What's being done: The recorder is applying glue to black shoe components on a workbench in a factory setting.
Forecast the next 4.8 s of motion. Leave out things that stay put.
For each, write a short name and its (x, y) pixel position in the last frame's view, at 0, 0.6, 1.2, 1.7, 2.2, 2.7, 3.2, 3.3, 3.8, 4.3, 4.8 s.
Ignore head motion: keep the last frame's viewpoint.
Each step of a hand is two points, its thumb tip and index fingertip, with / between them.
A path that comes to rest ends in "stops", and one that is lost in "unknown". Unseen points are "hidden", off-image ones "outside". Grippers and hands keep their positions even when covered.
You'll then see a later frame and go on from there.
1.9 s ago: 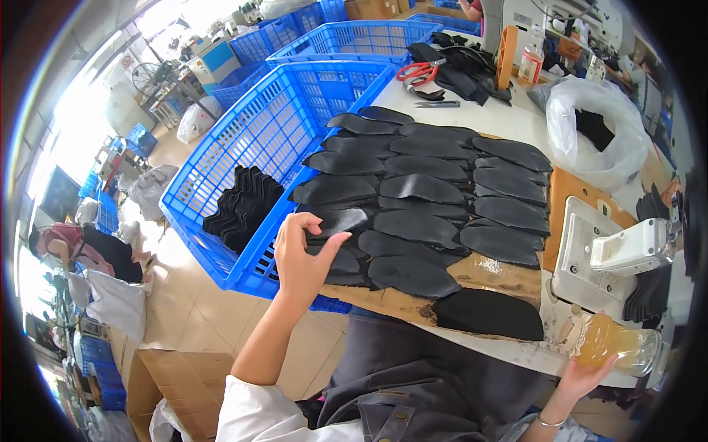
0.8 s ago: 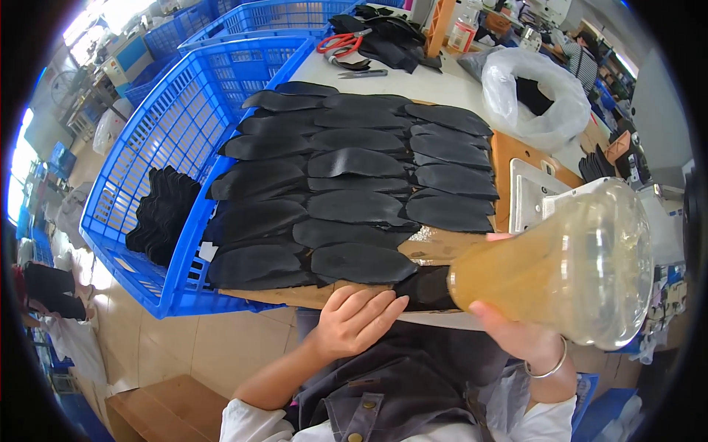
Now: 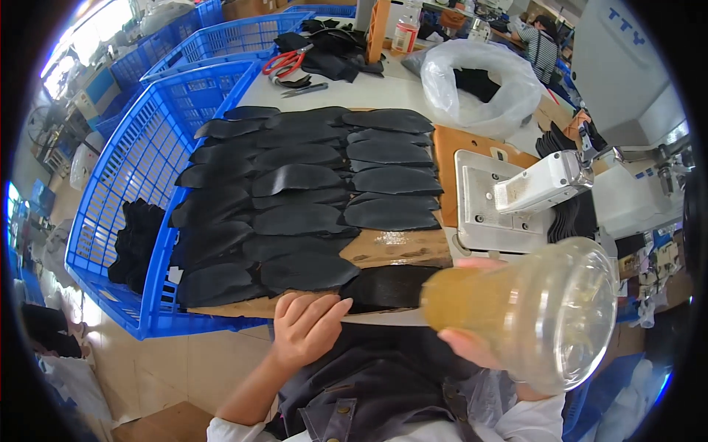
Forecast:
clear plastic bottle of yellow glue: (520, 309) (555, 285) (549, 284) (550, 279) (559, 279) (483, 268) (495, 247) (514, 248) (486, 281) (578, 282) (553, 279)
black oval shoe piece: (389, 287) (431, 285) (430, 282) (164, 204) (227, 266) stops
black oval shoe piece: hidden hidden hidden (405, 287) (405, 287) (405, 287) (405, 287) (405, 287) (405, 287) (405, 287) (444, 280)
left hand: (331, 312)/(346, 301) (430, 313)/(430, 305) (425, 296)/(425, 292) (164, 229)/(156, 240) (233, 284)/(221, 292) (343, 317)/(354, 299) (342, 312)/(351, 296) (340, 311)/(351, 299) (339, 309)/(351, 300) (362, 312)/(360, 311) (429, 304)/(431, 290)
right hand: (436, 329)/(457, 263) (555, 293)/(548, 264) (547, 294)/(539, 263) (551, 288)/(543, 269) (562, 287)/(554, 266) (413, 327)/(434, 232) (428, 297)/(426, 244) (455, 297)/(456, 251) (388, 330)/(390, 280) (538, 304)/(559, 264) (554, 289)/(544, 262)

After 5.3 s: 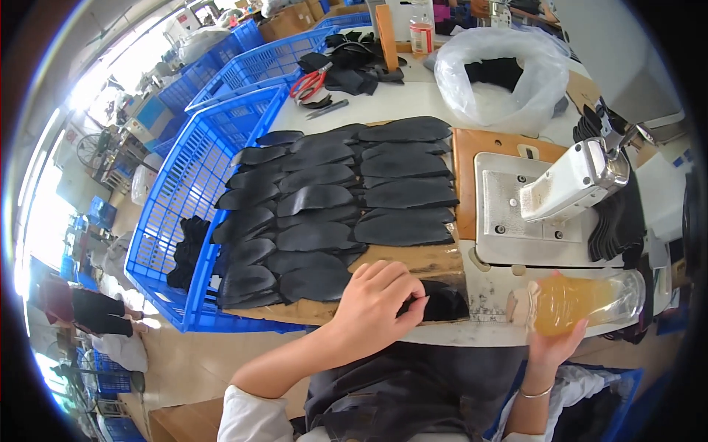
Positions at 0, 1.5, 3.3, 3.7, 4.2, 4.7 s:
clear plastic bottle of yellow glue: (581, 302) (536, 300) (573, 317) (428, 322) (595, 305) (575, 294)
black oval shoe piece: (434, 299) (320, 136) (329, 135) (329, 135) (329, 135) (344, 134)
left hand: (419, 300)/(416, 300) (304, 139)/(292, 135) (351, 320)/(356, 311) (353, 321)/(355, 311) (309, 193)/(305, 190) (330, 151)/(329, 143)
right hand: (585, 318)/(575, 278) (568, 310)/(524, 284) (498, 338)/(533, 282) (390, 336)/(388, 283) (570, 319)/(583, 283) (569, 310)/(565, 276)

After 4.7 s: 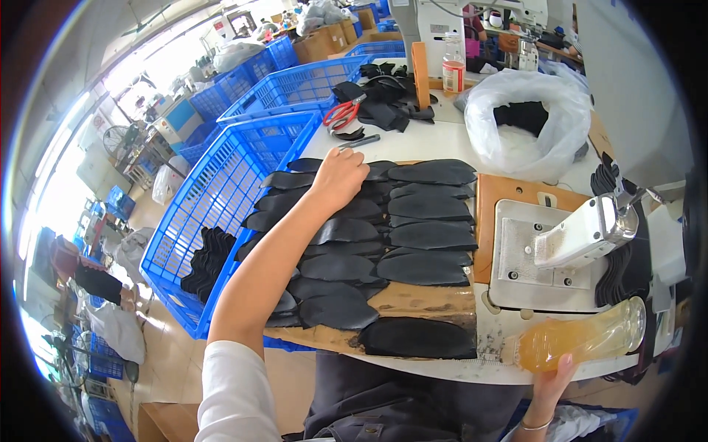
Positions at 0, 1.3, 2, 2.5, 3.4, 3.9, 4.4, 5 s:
clear plastic bottle of yellow glue: (577, 338) (574, 341) (566, 342) (564, 343) (531, 335) (531, 337) (531, 337) (558, 331)
black oval shoe piece: (374, 170) (372, 182) (354, 184) stops
black oval shoe piece: (418, 338) (418, 338) (450, 338) (452, 341) (389, 302) (306, 197) (374, 206) (347, 210)
left hand: (360, 185)/(360, 177) (375, 185)/(366, 180) (438, 358)/(435, 346) (457, 361)/(457, 339) (374, 278)/(369, 280) (301, 178)/(295, 182) (375, 216)/(361, 208) (362, 348)/(367, 337)
right hand: (569, 354)/(570, 321) (561, 358)/(567, 320) (593, 348)/(570, 316) (590, 348)/(567, 314) (565, 342)/(518, 314) (564, 345)/(522, 316) (564, 345)/(521, 317) (571, 353)/(548, 303)

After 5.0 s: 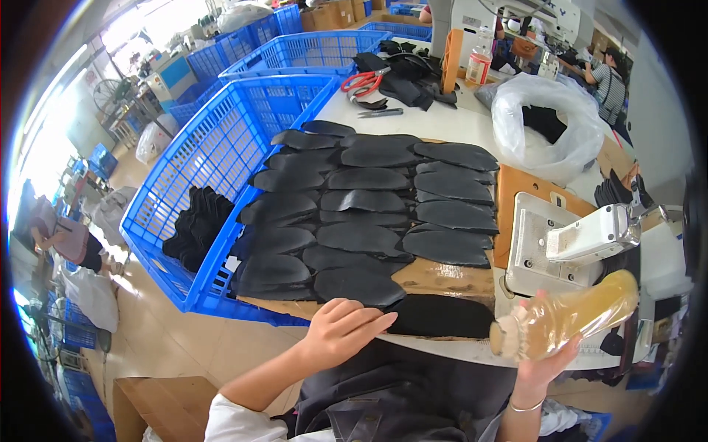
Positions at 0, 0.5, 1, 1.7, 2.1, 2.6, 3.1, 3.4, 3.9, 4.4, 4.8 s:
clear plastic bottle of yellow glue: (566, 318) (494, 292) (502, 296) (517, 315) (572, 332) (583, 330) (580, 327) (578, 327) (577, 324) (589, 331) (531, 307)
black oval shoe piece: (440, 316) (440, 316) (440, 316) (440, 316) (440, 316) (459, 324) (443, 315) (323, 184) (366, 205) (354, 209) (354, 209)
left hand: (380, 327)/(390, 315) (382, 329)/(389, 317) (383, 329)/(392, 317) (376, 331)/(386, 319) (377, 325)/(378, 323) (470, 342)/(477, 323) (458, 309)/(451, 305) (326, 182)/(320, 189) (367, 225)/(356, 219) (360, 288)/(357, 282) (382, 330)/(389, 319)
right hand: (578, 338)/(557, 293) (410, 347)/(433, 277) (425, 333)/(443, 272) (427, 359)/(445, 302) (530, 361)/(563, 315) (586, 339)/(580, 311) (584, 338)/(574, 307) (585, 338)/(574, 309) (588, 336)/(577, 307) (587, 346)/(579, 309) (461, 351)/(497, 272)

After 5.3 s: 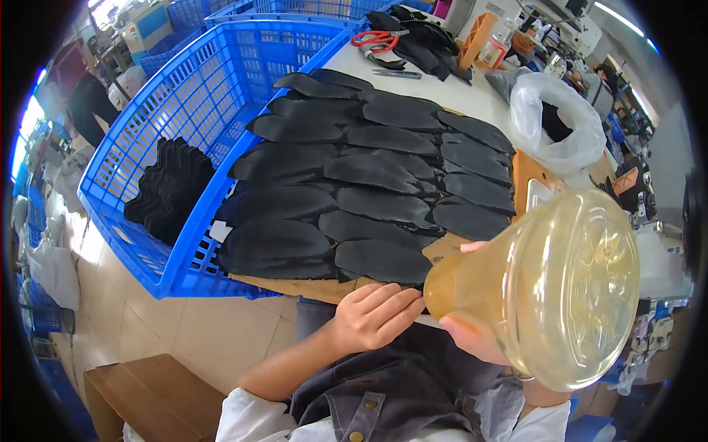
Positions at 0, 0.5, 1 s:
clear plastic bottle of yellow glue: (537, 290) (603, 295) (547, 321)
right hand: (445, 328)/(480, 246) (548, 328)/(575, 287) (485, 335)/(513, 288)

